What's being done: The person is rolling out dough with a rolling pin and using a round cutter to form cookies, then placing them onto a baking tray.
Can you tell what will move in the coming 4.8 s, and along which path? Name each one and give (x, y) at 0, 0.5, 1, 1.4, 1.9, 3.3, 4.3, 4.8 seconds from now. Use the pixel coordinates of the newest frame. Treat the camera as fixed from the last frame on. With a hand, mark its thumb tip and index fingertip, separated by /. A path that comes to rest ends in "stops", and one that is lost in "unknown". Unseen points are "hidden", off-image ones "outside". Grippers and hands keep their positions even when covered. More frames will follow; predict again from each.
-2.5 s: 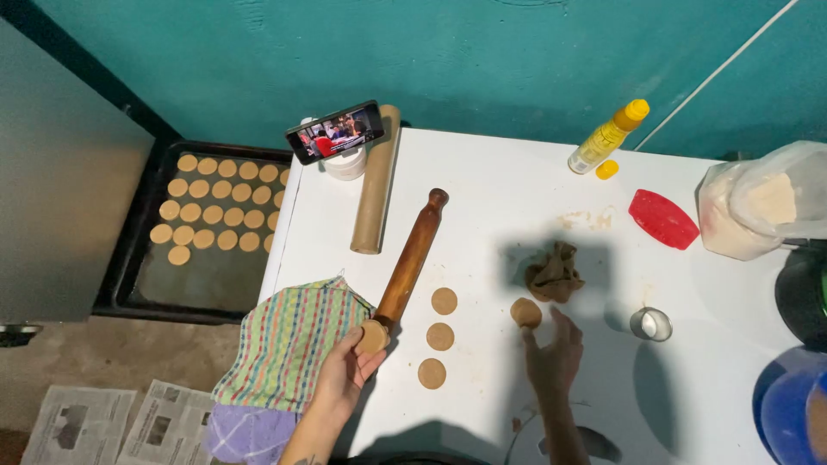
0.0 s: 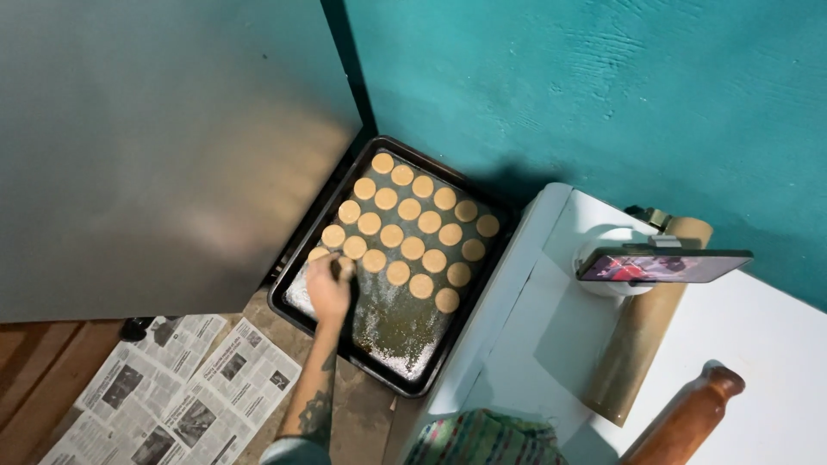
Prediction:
round dough cookie: hidden hidden hidden (372, 315) (315, 280) stops
round dough cookie: hidden hidden hidden hidden hidden outside (359, 295) (335, 291)
left hand: (350, 263)/(333, 255) (360, 270)/(342, 252) (458, 365)/(463, 349) (380, 322)/(380, 313) (316, 282)/(312, 280) outside/(551, 453) (352, 297)/(352, 292) (334, 294)/(331, 290)

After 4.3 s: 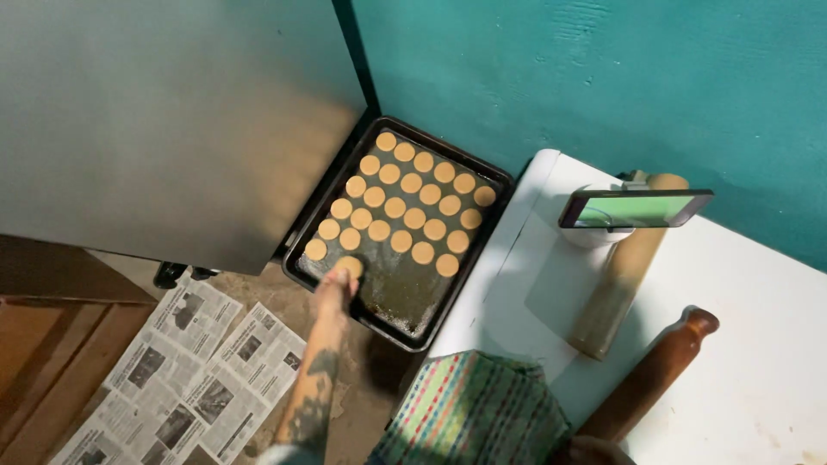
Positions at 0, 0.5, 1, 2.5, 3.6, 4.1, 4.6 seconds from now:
round dough cookie: (349, 267) (328, 267) stops
round dough cookie: hidden hidden outside (363, 257) (367, 250) (361, 264) (361, 264)
left hand: (343, 269)/(343, 265) (327, 270)/(324, 267) (329, 279)/(326, 265) (359, 254)/(358, 254) (357, 261)/(351, 247) (413, 339)/(416, 327) outside

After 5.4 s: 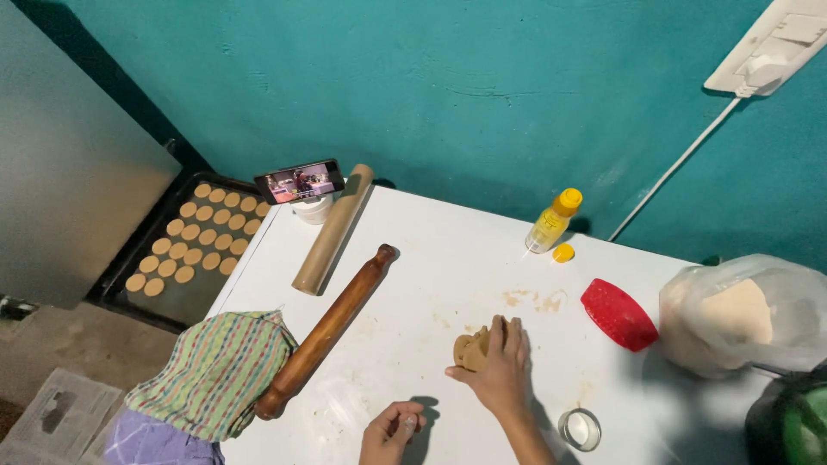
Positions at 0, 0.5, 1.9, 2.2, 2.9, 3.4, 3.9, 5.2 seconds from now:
lump of brown dough: (476, 349) (480, 334) (538, 456) outside outside (478, 446) (446, 429) (474, 459)
left hand: (412, 412)/(418, 412) (449, 381)/(445, 362) outside/(481, 411) outside (423, 394)/(487, 410) (405, 396)/(494, 423) (442, 457)/(461, 411) outside/(499, 451)
right hand: (452, 365)/(493, 324) (456, 337)/(472, 342) (599, 434)/(551, 461) (559, 447)/(479, 404) (439, 439)/(457, 393) (472, 412)/(469, 428) (522, 449)/(451, 407) (557, 455)/(472, 408)

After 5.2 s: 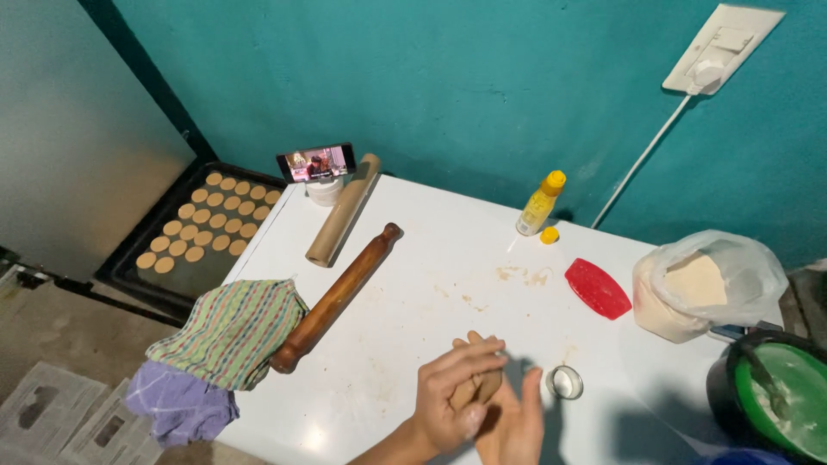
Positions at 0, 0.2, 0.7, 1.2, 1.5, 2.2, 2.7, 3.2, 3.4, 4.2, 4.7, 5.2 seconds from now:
lump of brown dough: (476, 382) (479, 395) (478, 402) (490, 409) (473, 363) (396, 343) (379, 351) (384, 350) (425, 365) (476, 364) (478, 343) (472, 346)
left hand: (488, 401)/(499, 352) (503, 397)/(495, 384) (437, 339)/(497, 354) (464, 361)/(486, 364) (489, 356)/(481, 335) (389, 307)/(403, 321) (367, 320)/(381, 328) (370, 317)/(388, 329) (404, 334)/(427, 342) (456, 354)/(456, 358) (404, 336)/(401, 333) (347, 338)/(316, 310)
right hand: (545, 368)/(474, 343) (537, 392)/(475, 358) (469, 400)/(471, 362) (508, 381)/(490, 400) (521, 368)/(503, 344) (520, 387)/(526, 371) (405, 446)/(409, 440) (435, 405)/(438, 399) (450, 368)/(455, 347) (474, 336)/(478, 358) (441, 379)/(487, 335) (424, 388)/(473, 338)

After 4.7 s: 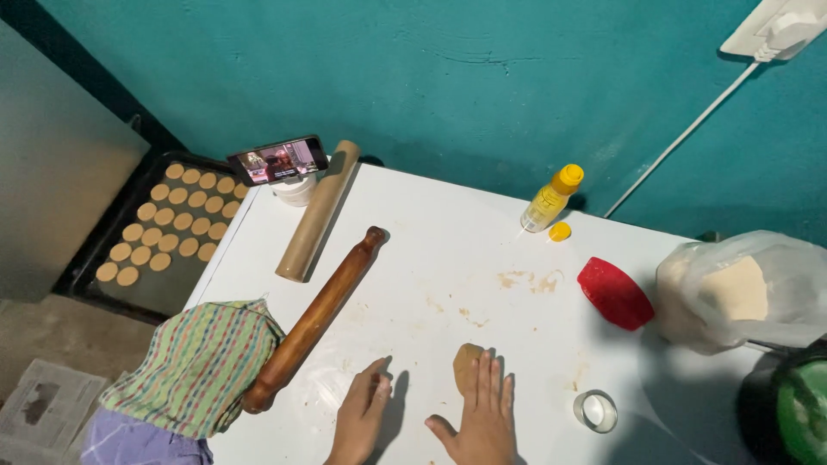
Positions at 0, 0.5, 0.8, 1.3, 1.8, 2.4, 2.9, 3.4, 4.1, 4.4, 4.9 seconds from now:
wooden rolling pin: (317, 318) (324, 323) (325, 328) (463, 380) (459, 338) (458, 345) (457, 348) (442, 380) (368, 444) (333, 375) (325, 360)
lump of brown dough: (472, 369) (465, 375) (462, 367) (463, 355) (463, 355) (463, 355) (463, 355) (455, 383) (482, 363) (455, 362) (455, 362)
left hand: (387, 375)/(384, 365) (324, 373)/(284, 346) (329, 373)/(295, 363) (401, 383)/(414, 346) (429, 288)/(414, 257) (426, 333)/(404, 291) (433, 328)/(417, 287) (405, 385)/(411, 357) (326, 420)/(321, 401) (317, 411)/(295, 386) (316, 416)/(291, 394)
right hand: (432, 417)/(481, 363) (413, 430)/(465, 372) (454, 389)/(485, 348) (516, 411)/(533, 375) (498, 326)/(534, 294) (488, 359)/(530, 319) (499, 346)/(526, 309) (454, 374)/(460, 357) (506, 345)/(497, 346) (537, 358)/(538, 351) (685, 286)/(691, 284)

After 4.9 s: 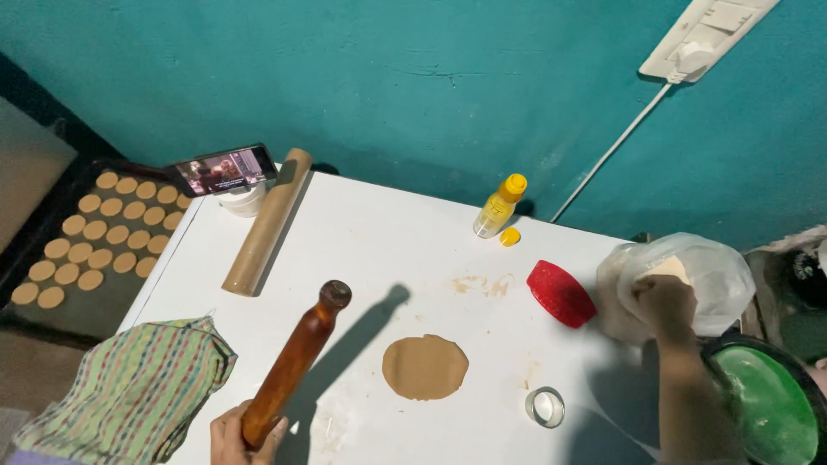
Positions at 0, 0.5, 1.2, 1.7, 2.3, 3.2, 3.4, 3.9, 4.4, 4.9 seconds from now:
wooden rolling pin: (291, 368) (280, 366) (287, 391) (336, 389) (380, 415) (412, 354) (410, 374) (415, 350) (412, 389) (417, 383)
left hand: (281, 426)/(255, 405) (275, 426)/(239, 406) (274, 443)/(236, 414) (310, 429)/(289, 386) (350, 447)/(347, 394) (390, 324)/(380, 281) (384, 367)/(369, 321) (393, 305)/(378, 271) (387, 383)/(365, 336) (373, 400)/(380, 365)
right hand: (635, 283)/(640, 281) (669, 282)/(672, 275) (477, 336)/(480, 324) (522, 333)/(522, 321) (508, 379)/(519, 339) (458, 343)/(484, 302) (456, 381)/(483, 338) (459, 323)/(480, 293) (459, 399)/(477, 363) (466, 406)/(474, 374)

